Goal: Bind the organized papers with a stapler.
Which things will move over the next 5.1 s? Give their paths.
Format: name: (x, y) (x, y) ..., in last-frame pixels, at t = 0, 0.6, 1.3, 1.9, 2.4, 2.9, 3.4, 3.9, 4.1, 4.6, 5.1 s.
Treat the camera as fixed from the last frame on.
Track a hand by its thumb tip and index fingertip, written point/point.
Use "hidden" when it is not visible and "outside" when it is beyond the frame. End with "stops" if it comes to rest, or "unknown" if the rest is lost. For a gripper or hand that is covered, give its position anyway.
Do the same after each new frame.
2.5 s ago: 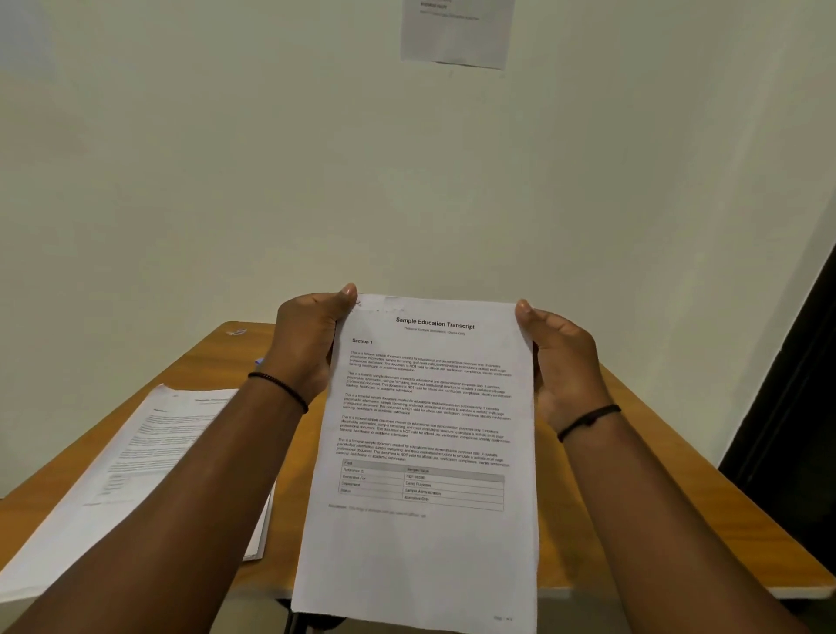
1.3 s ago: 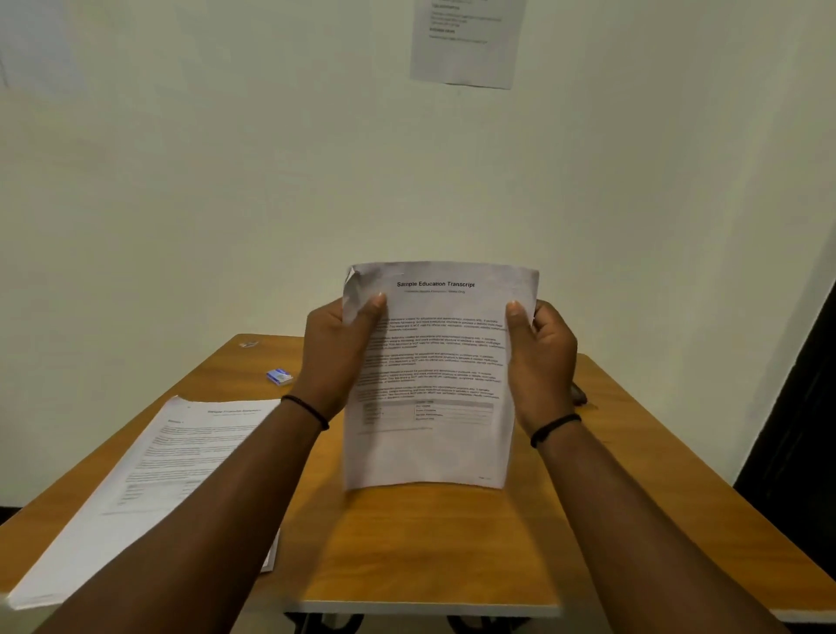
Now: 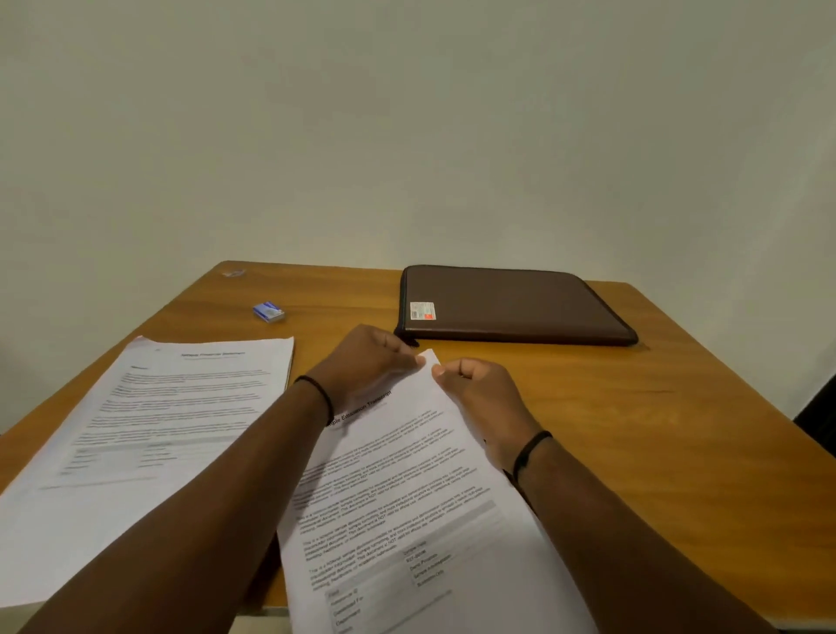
small blue and metal stapler: hidden (397, 355) (397, 355) (397, 355) (397, 355) (397, 355) (403, 352) (448, 351) (447, 366) (446, 373) (444, 383)
left hand: (418, 363)/(413, 378) (410, 372)/(409, 381) (324, 397)/(320, 410) (293, 423)/(298, 421) (304, 409)/(306, 414) (416, 378)/(403, 394) (406, 384)/(404, 394) (404, 381)/(401, 391) stops
right hand: (433, 367)/(429, 385) (420, 372)/(416, 386) (435, 359)/(430, 373) (435, 358)/(430, 374) (435, 359)/(429, 374) (421, 362)/(418, 379) (412, 360)/(415, 349) (455, 346)/(444, 355) (453, 360)/(447, 371) (451, 367)/(441, 377) (454, 379)/(442, 386)

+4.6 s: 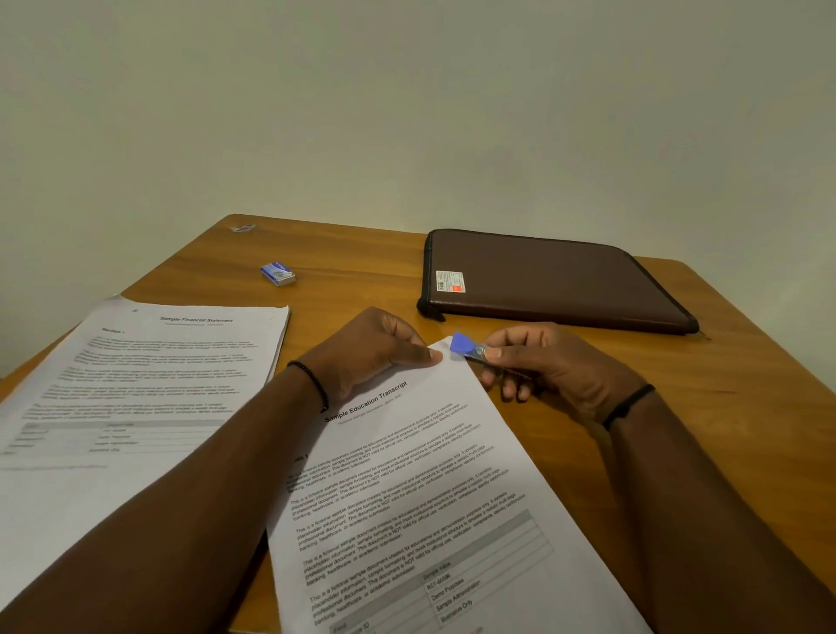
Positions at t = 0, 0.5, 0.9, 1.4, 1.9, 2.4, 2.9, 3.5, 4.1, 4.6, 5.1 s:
small blue and metal stapler: (486, 357) (483, 369) (474, 367) (475, 367) (472, 361) (474, 361) (486, 350) (487, 358) (482, 364) (501, 351) (512, 320)
left hand: (434, 357)/(430, 370) (434, 355)/(428, 366) (434, 356)/(429, 365) (443, 346)/(441, 352) (444, 337)/(445, 349) (449, 353)/(431, 367) (436, 351)/(438, 363) (439, 349)/(437, 357) (459, 328)/(449, 362) (446, 316)/(443, 363) (467, 305)/(454, 297)
right hand: (489, 348)/(474, 357) (492, 362)/(475, 368) (483, 360)/(469, 369) (484, 360)/(468, 365) (479, 354)/(469, 366) (477, 354)/(472, 369) (486, 337)/(477, 357) (492, 349)/(483, 365) (486, 356)/(479, 372) (507, 339)/(496, 353) (521, 298)/(495, 311)

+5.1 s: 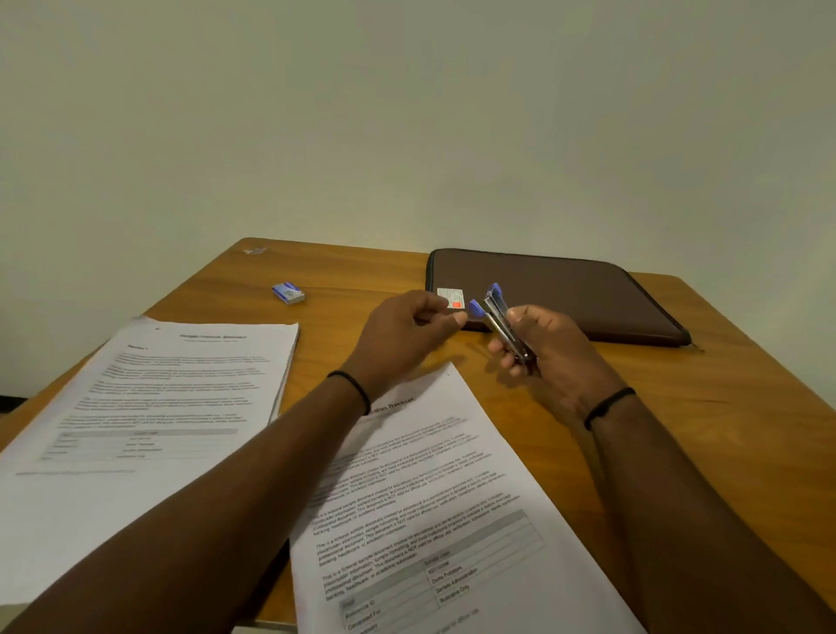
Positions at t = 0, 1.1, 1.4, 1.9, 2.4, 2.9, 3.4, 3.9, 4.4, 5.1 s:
small blue and metal stapler: (504, 329) (458, 347) (437, 355) (413, 403) (412, 432) (350, 419) (347, 421) (360, 424) (362, 427) (391, 426)
left hand: (463, 316)/(451, 309) (451, 364)/(445, 373) (436, 367)/(432, 377) (346, 378)/(353, 367) (346, 438)/(351, 423) (329, 428)/(334, 427) (325, 422)/(330, 418) (326, 425)/(333, 415) (327, 424)/(338, 414) (343, 442)/(339, 410)
right hand: (513, 309)/(490, 321) (443, 373)/(453, 343) (430, 377)/(440, 350) (467, 406)/(489, 391) (466, 441)/(483, 434) (342, 440)/(334, 419) (333, 435)/(324, 421) (369, 409)/(352, 429) (363, 422)/(369, 418) (379, 405)/(380, 412)

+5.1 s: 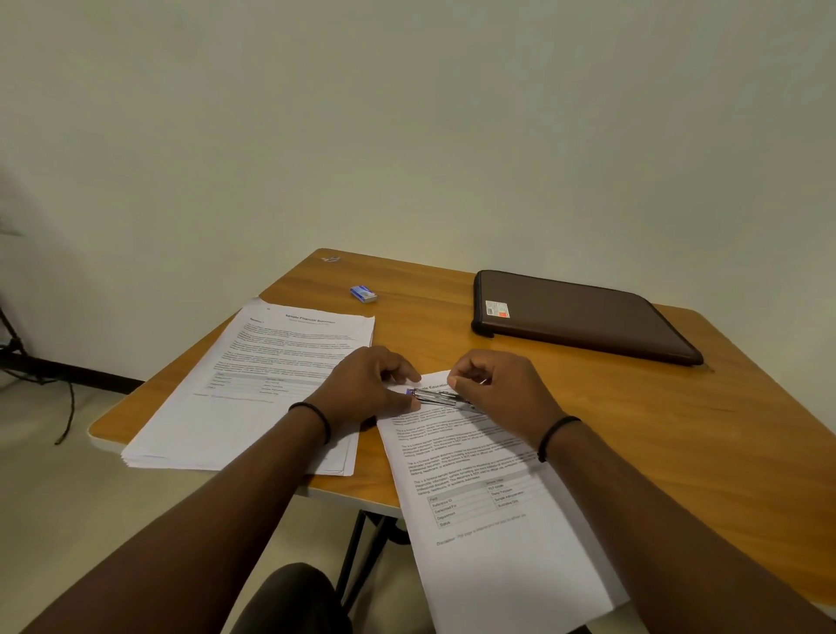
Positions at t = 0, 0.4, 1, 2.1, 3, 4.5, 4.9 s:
small blue and metal stapler: (453, 400) (476, 404) stops
small blue staple box: (363, 294) (363, 294) (364, 291) (510, 339) (495, 344) (449, 344) (449, 346)
left hand: (421, 404)/(418, 381) (393, 326)/(392, 333) (369, 302)/(355, 289) (490, 312)/(505, 343) (482, 323)/(520, 345) (433, 333)/(468, 342) (434, 334)/(470, 343)
right hand: (452, 377)/(452, 383) (475, 336)/(472, 359) (421, 317)/(424, 330) (496, 322)/(492, 321) (512, 312)/(507, 330) (464, 367)/(466, 369) (463, 374)/(465, 373)

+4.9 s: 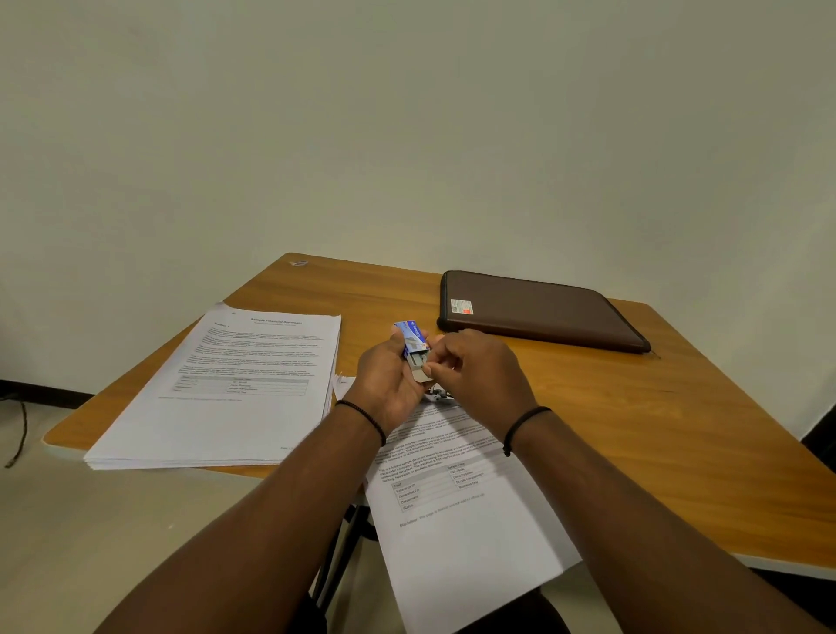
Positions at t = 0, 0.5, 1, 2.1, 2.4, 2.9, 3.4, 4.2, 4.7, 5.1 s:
silver strip of staples: hidden hidden hidden hidden hidden (426, 354) (441, 339) hidden hidden hidden
right hand: (426, 366)/(428, 366) (427, 364)/(427, 366) (426, 366)/(425, 362) (432, 361)/(432, 367) (441, 362)/(438, 373) (439, 360)/(433, 368) (438, 350)/(448, 359) (425, 365)/(424, 352) (431, 362)/(433, 368) (432, 352)/(432, 359)

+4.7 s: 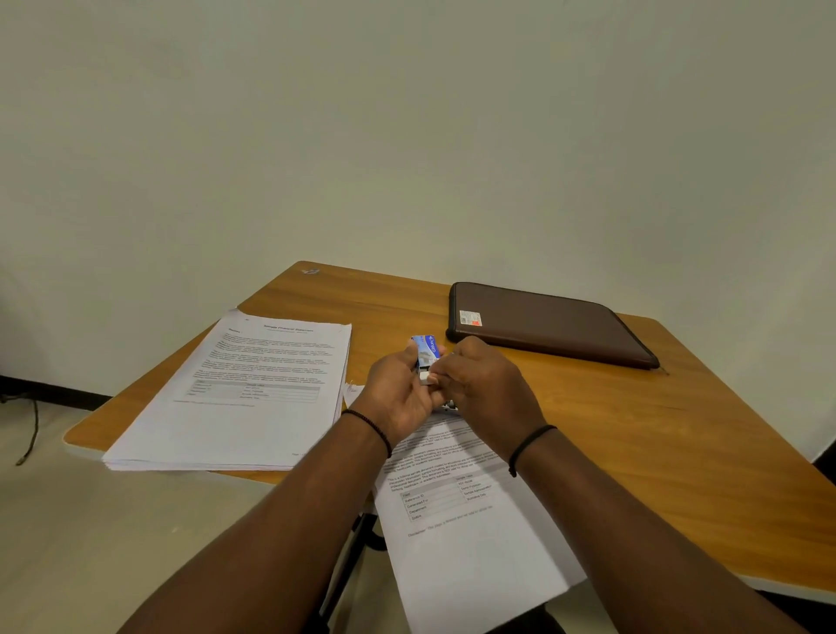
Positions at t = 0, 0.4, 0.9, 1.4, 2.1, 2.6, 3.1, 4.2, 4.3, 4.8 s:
small blue staple box: (426, 354) (429, 354) (427, 358) (437, 365) (439, 356) (402, 326) (393, 282) (385, 281) stops
silver strip of staples: hidden hidden hidden hidden hidden hidden hidden (441, 340) (441, 345) (422, 356)
left hand: (411, 346)/(443, 353) (417, 345)/(446, 358) (414, 351)/(440, 361) (424, 352)/(453, 372) (434, 362)/(435, 377) (361, 304)/(356, 318) (358, 305)/(350, 305) (422, 320)/(420, 330) (418, 332)/(418, 339) (413, 358)/(419, 373)
right hand: (441, 373)/(443, 379) (442, 362)/(442, 369) (432, 377)/(440, 388) (429, 380)/(437, 350) (426, 372)/(433, 346) (396, 341)/(408, 319) (389, 289)/(399, 289) (444, 344)/(437, 335) (441, 349)/(432, 342) (426, 360)/(422, 348)

